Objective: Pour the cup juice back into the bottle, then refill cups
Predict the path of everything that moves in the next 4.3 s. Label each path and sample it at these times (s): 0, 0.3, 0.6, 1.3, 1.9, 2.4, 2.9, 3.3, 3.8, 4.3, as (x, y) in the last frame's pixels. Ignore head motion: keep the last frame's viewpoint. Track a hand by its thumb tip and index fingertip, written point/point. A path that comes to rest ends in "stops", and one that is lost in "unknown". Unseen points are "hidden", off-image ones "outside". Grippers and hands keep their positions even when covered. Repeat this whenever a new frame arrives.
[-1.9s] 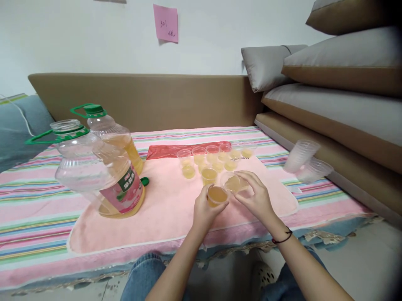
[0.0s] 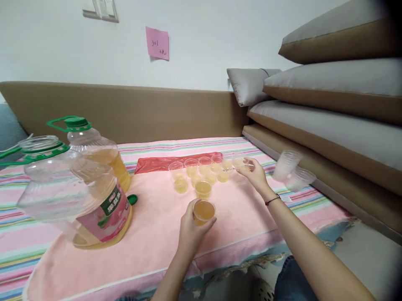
clear plastic cup: (242, 166) (237, 162) (236, 162) (235, 155) (247, 157) (289, 162) (312, 164) (304, 172) (301, 174) (308, 174)
right hand: (237, 168)/(243, 159) (236, 166)/(236, 156) (236, 166)/(229, 158) (235, 159)/(221, 162) (244, 164)/(231, 165) (280, 168)/(286, 162) (310, 165)/(317, 163) (305, 168)/(314, 163) (305, 164)/(315, 160) outside/(303, 272)

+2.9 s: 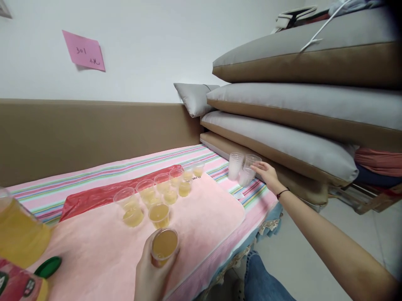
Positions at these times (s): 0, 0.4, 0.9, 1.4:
clear plastic cup: (251, 166) (248, 173) (246, 175) (248, 177)
right hand: (250, 166)/(255, 164) (248, 170)/(254, 164) (247, 166)/(253, 161) outside/(262, 272)

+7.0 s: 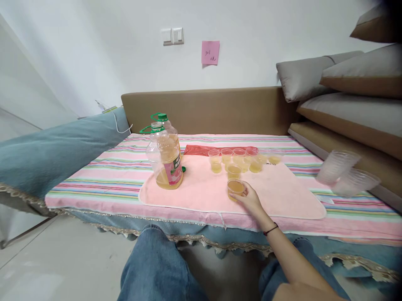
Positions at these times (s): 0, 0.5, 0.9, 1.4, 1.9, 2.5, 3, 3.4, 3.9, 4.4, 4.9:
clear plastic cup: (236, 190) (234, 188) (230, 180) (203, 153) (173, 126) (164, 129) (164, 129) (164, 129) (164, 128) (166, 126) (165, 124)
right hand: (230, 194)/(235, 182) (228, 192)/(233, 180) (224, 183)/(229, 170) (197, 154)/(204, 140) (166, 125)/(172, 116) (156, 129)/(163, 119) (156, 129)/(162, 119) stops

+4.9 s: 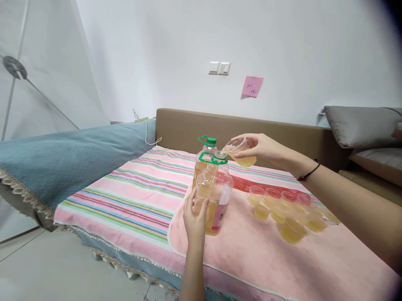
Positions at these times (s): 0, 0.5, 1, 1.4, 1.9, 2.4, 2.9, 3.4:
clear plastic cup: (242, 152) (241, 150) (241, 149) (240, 146) (239, 144) (236, 141) (223, 141) (222, 151)
right hand: (233, 156)/(230, 143) (234, 156)/(228, 144) (232, 154)/(226, 143) (232, 154)/(225, 144) (231, 154)/(223, 145) (230, 154)/(222, 144) (222, 153)/(210, 147) (223, 153)/(211, 160)

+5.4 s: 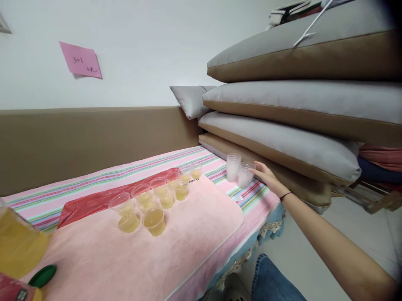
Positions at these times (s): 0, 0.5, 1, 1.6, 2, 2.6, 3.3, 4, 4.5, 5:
clear plastic cup: (155, 221) (155, 221) (155, 221) (159, 227) (140, 231) outside outside outside outside outside
right hand: (249, 169)/(252, 162) (248, 168)/(252, 160) (168, 233)/(172, 208) (142, 241)/(154, 216) (110, 255)/(130, 218) unknown

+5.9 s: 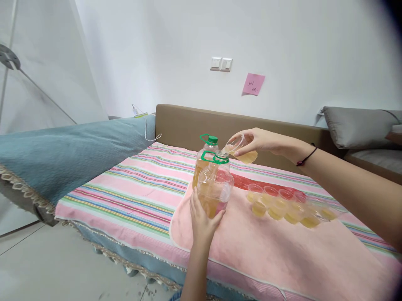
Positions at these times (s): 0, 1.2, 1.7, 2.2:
clear plastic cup: (242, 149) (240, 143) (236, 140) (224, 142)
right hand: (234, 154)/(228, 145) (232, 155)/(224, 145) (232, 155)/(222, 145) (222, 150)/(215, 147)

